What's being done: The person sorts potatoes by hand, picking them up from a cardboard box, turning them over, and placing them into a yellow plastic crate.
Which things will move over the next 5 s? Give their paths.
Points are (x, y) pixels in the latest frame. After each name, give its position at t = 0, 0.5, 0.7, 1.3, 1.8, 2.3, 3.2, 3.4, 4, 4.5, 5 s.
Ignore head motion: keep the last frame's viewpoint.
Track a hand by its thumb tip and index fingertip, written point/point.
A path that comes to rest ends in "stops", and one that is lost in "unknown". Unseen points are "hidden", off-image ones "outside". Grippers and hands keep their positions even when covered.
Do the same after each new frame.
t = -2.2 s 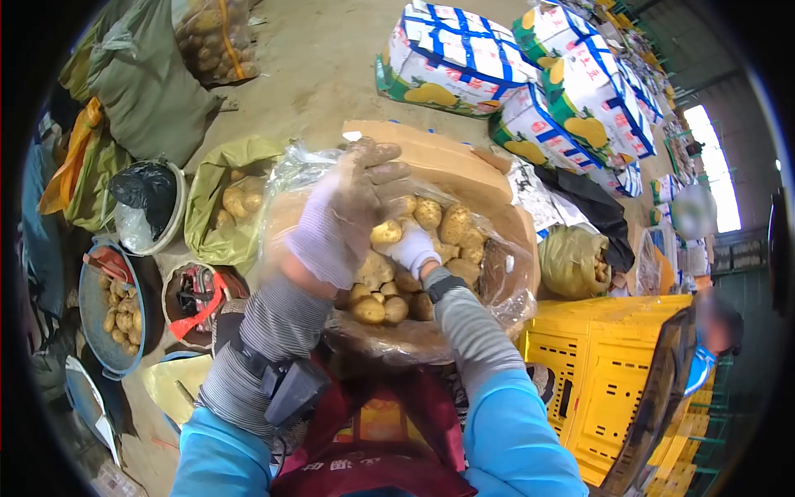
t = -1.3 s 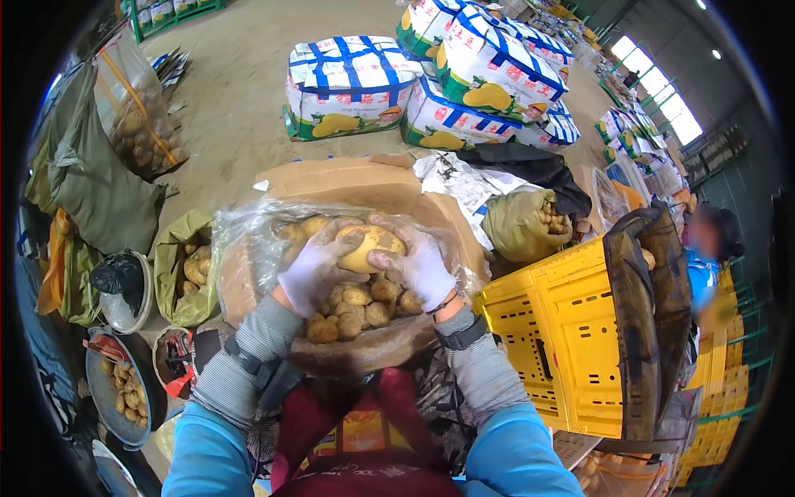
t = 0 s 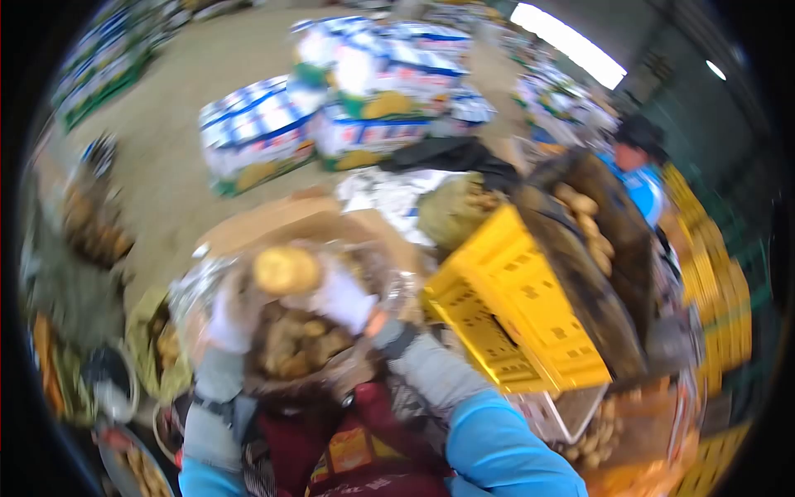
yellow potato with dirt patches: (286, 270) (711, 387) (707, 428) hidden hidden hidden hidden hidden hidden hidden hidden
large muddy oval potato: hidden hidden hidden hidden hidden (265, 295) (289, 282) (295, 283) (302, 280) (287, 279) (285, 273)
left hand: (264, 285)/(258, 256) (276, 290)/(275, 274) (278, 297)/(278, 282) (174, 280)/(193, 268) (154, 270)/(174, 255) (204, 267)/(210, 256) (262, 268)/(286, 272) (274, 278)/(290, 271) (292, 300)/(288, 262) (277, 284)/(283, 263) (258, 271)/(288, 267)
right hand: (288, 303)/(298, 244) (700, 405)/(706, 382) (707, 438)/(708, 421) (542, 323)/(530, 345) (250, 345)/(254, 323) (268, 316)/(270, 287) (289, 292)/(295, 249) (309, 249)/(303, 247) (326, 231)/(318, 250) (301, 258)/(303, 244) (291, 281)/(293, 237)

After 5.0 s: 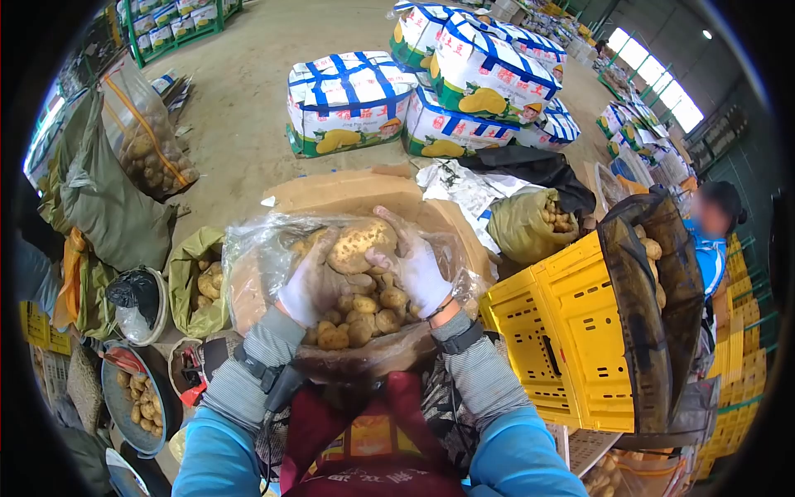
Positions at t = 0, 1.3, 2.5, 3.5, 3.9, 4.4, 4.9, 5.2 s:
round yellow potato: hidden hidden hidden hidden (328, 265) (381, 249) (688, 395) hidden
left hand: (333, 236)/(365, 239) (331, 242)/(344, 224) (312, 254)/(326, 248) (263, 231)/(271, 208) (289, 225)/(298, 215) (381, 279)/(373, 221) (322, 235)/(343, 220) (324, 262)/(328, 231)
right hand: (368, 254)/(379, 210) (387, 234)/(374, 218) unknown

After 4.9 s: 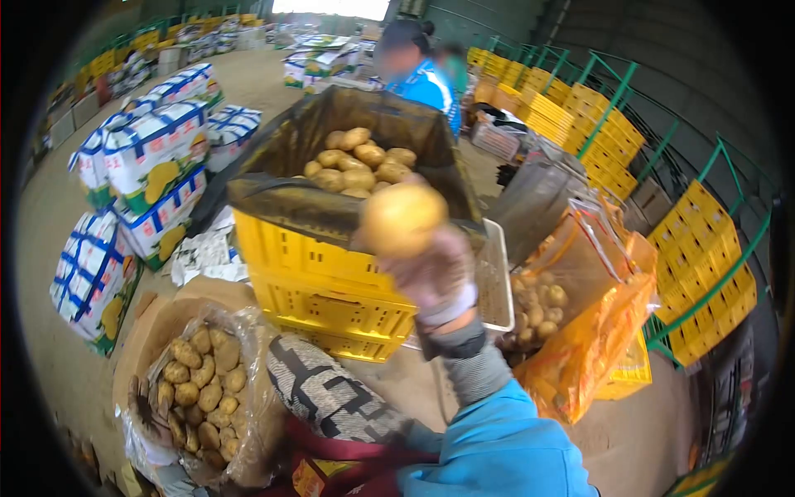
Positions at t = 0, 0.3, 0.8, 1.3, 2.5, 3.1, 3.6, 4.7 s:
smooth oval yellow potato: hidden hidden hidden hidden (147, 393) (153, 292) hidden hidden
large long yellow potato: hidden hidden hidden hidden hidden (194, 404) (194, 404) (167, 390)
left hand: (131, 401)/(134, 379) (155, 414)/(138, 394) (101, 435)/(103, 414) (97, 446)/(97, 428) (137, 402)/(136, 382) (127, 418)/(125, 406) (116, 430)/(115, 414) (116, 411)/(117, 399)
right hand: (440, 236)/(406, 188) (625, 225)/(610, 208) (199, 409)/(191, 398) (192, 399)/(179, 388) (156, 387)/(140, 364) (164, 303)/(158, 271) (155, 341)/(161, 350) (159, 379)/(168, 392)

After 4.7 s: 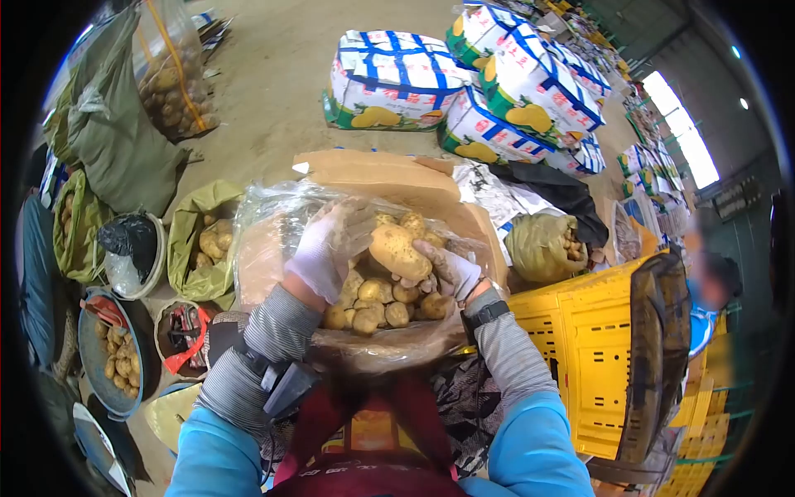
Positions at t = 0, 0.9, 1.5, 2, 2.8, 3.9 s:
large long yellow potato: (400, 252) (417, 244) (420, 247) (596, 258) hidden hidden
left hand: (357, 205)/(367, 198) (406, 226)/(407, 215) (425, 270)/(421, 211) (340, 202)/(359, 198) (287, 187)/(311, 176) (382, 230)/(375, 210)
right hand: (417, 245)/(399, 255) (459, 237)/(435, 234) (426, 269)/(433, 233) (623, 287)/(579, 249) (360, 294)/(367, 283) (372, 271)/(396, 228)

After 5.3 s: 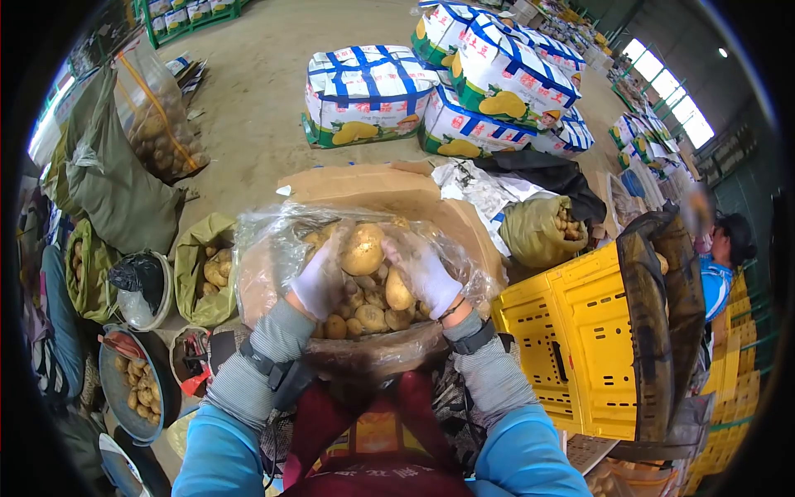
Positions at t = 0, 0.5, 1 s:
round tan potato: (363, 250) (497, 218) hidden
small oval golden potato: (399, 287) (491, 279) (695, 314)
left hand: (353, 226)/(368, 234) (338, 219)/(370, 226) (335, 239)/(335, 216)
right hand: (379, 255)/(381, 233) (529, 241)/(488, 216) (713, 319)/(709, 295)

